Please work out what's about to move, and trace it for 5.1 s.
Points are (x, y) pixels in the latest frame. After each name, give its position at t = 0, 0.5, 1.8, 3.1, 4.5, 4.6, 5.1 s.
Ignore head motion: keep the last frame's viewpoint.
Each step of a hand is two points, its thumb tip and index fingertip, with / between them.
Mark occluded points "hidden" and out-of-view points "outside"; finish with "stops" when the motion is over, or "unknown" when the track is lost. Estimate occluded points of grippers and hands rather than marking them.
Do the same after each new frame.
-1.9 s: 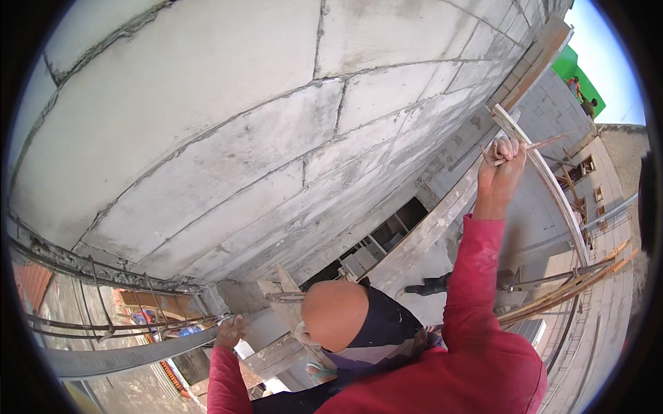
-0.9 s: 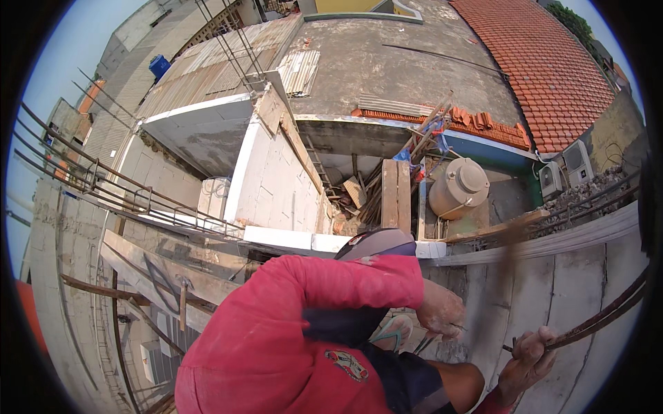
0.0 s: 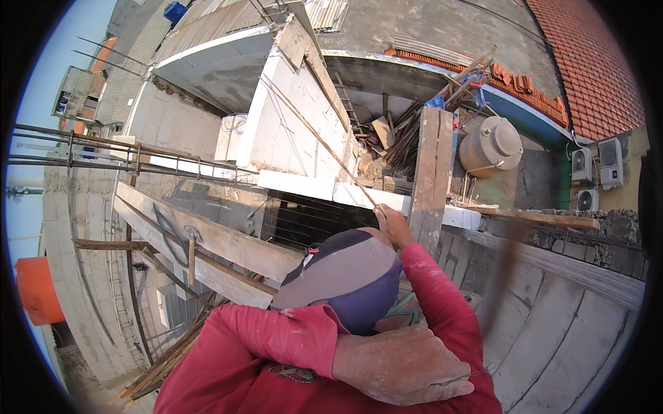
pair of thin hooked steel rods: (319, 140) (313, 131) (340, 153) stops
short thin tie wire: hidden hidden (456, 280) (516, 257) (507, 247) (508, 251) (507, 241)
left hand: (460, 390)/(436, 381) (419, 363)/(412, 358) (459, 285)/(442, 292) (515, 262)/(516, 253) (509, 241)/(504, 234) (510, 246)/(506, 241) (511, 226)/(507, 221)
right hand: (378, 209)/(376, 208) (362, 195)/(361, 191) (469, 267)/(449, 261) (520, 259)/(518, 254) (511, 251)/(508, 255) (512, 258)/(508, 259) (511, 253)/(515, 245)

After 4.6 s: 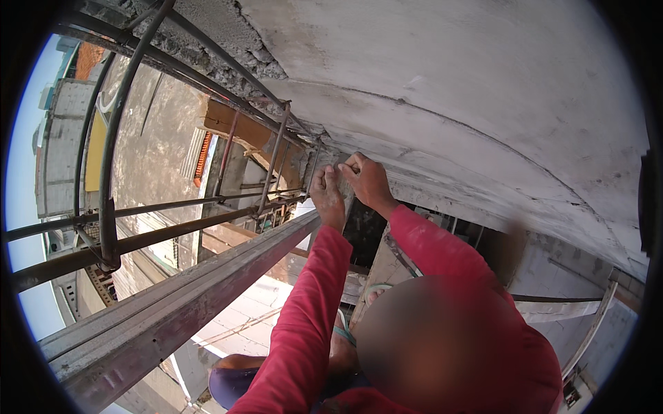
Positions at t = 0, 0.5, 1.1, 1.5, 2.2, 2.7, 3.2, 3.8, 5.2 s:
left hand: (329, 168)/(329, 165) (304, 166)/(306, 161) (296, 154)/(308, 146) (298, 148)/(310, 140) (312, 152)/(300, 148) (297, 159)/(305, 156) (302, 153)/(310, 150) (300, 162)/(309, 154) (318, 252)/(322, 244)
right hand: (344, 166)/(348, 167) (336, 170)/(329, 158) (327, 170)/(318, 159) (314, 156)/(307, 145) (317, 155)/(313, 147) (311, 163)/(307, 153) (311, 160)/(311, 150) (310, 155)/(315, 159) (301, 144)/(296, 153)

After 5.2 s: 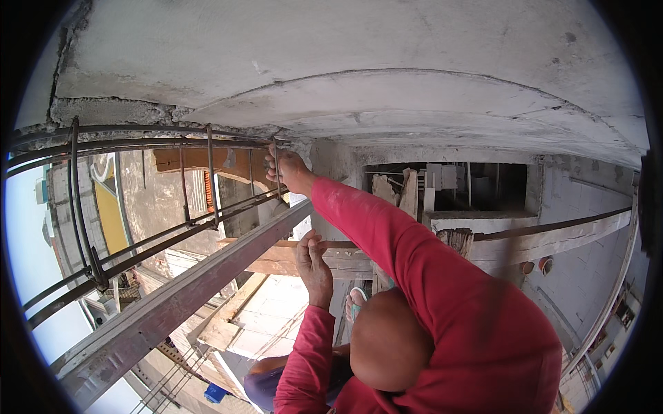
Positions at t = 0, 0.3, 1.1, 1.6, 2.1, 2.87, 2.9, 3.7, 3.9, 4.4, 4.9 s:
steel pincers with green grip: hidden hidden (373, 214) (325, 159) (302, 150) (295, 145) (295, 145) (298, 155) (298, 151) (303, 152) (303, 160)
left hand: (311, 240)/(315, 231) (275, 262)/(277, 254) (140, 228)/(128, 204) (146, 228)/(150, 194) (165, 197)/(170, 180) (175, 186)/(180, 186) stops
right hand: (268, 147)/(268, 156) (347, 183)/(353, 164) (378, 235)/(380, 224) (339, 180)/(333, 167) (309, 174)/(304, 161) (318, 154)/(310, 149) (318, 152)/(310, 147) (310, 171)/(311, 153) (311, 163)/(313, 146) (315, 164)/(323, 150) (311, 168)/(303, 163)

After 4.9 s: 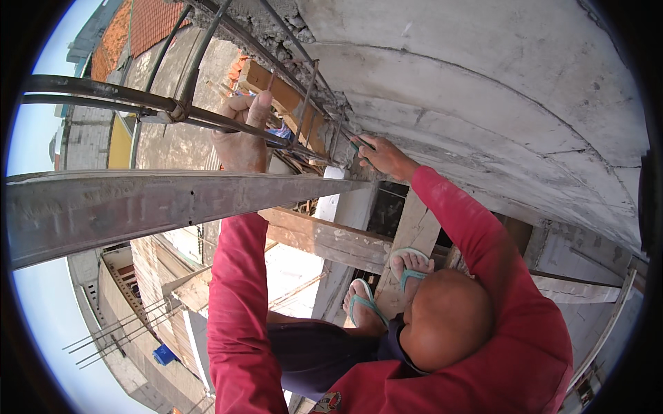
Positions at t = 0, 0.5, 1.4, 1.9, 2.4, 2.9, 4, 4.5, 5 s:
steel pincers with green grip: (355, 140) (353, 142) (424, 174) (385, 160) (355, 132) (357, 134) (357, 139) (357, 135) (352, 139)
left hand: (266, 95)/(260, 103) (264, 95)/(260, 104) (262, 94)/(258, 105) (259, 93)/(261, 107) (256, 93)/(257, 107) stops
right hand: (362, 149)/(354, 143) (355, 163)/(358, 150) (430, 193)/(427, 180) (394, 183)/(391, 176) (364, 160)/(362, 146) (370, 163)/(362, 144) (364, 150)/(360, 143) (369, 145)/(374, 130) (364, 151)/(357, 137)

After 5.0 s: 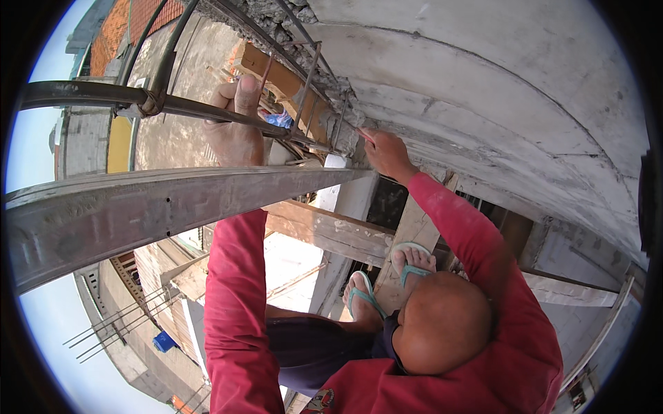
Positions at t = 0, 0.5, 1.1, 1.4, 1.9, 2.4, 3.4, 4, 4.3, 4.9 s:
steel pincers with green grip: (355, 127) (351, 129) (356, 123) (347, 130) (354, 117) (388, 195) (366, 128) (359, 122) (357, 135) (356, 130)
left hand: (248, 75)/(252, 94) (247, 76)/(253, 96) (244, 77)/(250, 96) (211, 77)/(225, 96) (199, 79)/(212, 90) (200, 79)/(213, 99) (231, 82)/(246, 103) stops
right hand: (367, 140)/(360, 125) (362, 150)/(359, 135) (367, 139)/(363, 127) (345, 134)/(344, 141) (359, 131)/(363, 129) (406, 211)/(407, 208) (375, 156)/(371, 144) (373, 142)/(365, 127) (362, 139)/(363, 138) (356, 136)/(364, 142)

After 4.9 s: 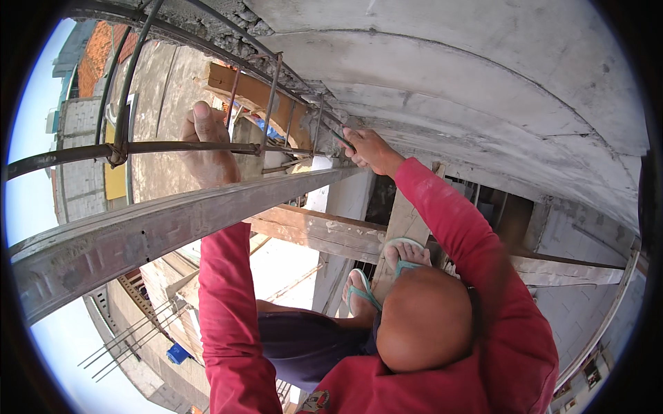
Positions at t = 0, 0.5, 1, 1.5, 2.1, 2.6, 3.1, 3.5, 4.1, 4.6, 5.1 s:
steel pincers with green grip: (338, 130) (340, 123) (341, 125) (336, 139) (340, 136) (343, 124) (337, 133) (342, 139) (416, 223) (429, 228) (429, 228)
thin hooked steel rod: hidden hidden hidden hidden hidden hidden hidden hidden hidden (577, 302) (556, 251)
left hand: (197, 105)/(219, 120) (194, 104)/(219, 120) (191, 106)/(217, 121) (191, 105)/(217, 121) (192, 108)/(218, 125) (190, 108)/(215, 123) (191, 108)/(215, 123) (190, 107)/(217, 123) (181, 102)/(202, 110) (182, 93)/(198, 100) (188, 96)/(205, 105)
right hand: (338, 136)/(347, 141) (346, 133)/(359, 121) (345, 138)/(355, 122) (344, 130)/(334, 155) (342, 135)/(349, 140) (344, 134)/(356, 125) (335, 145)/(344, 142) (347, 134)/(341, 153) (431, 245)/(427, 232) (498, 264)/(509, 267) (538, 271)/(544, 266)

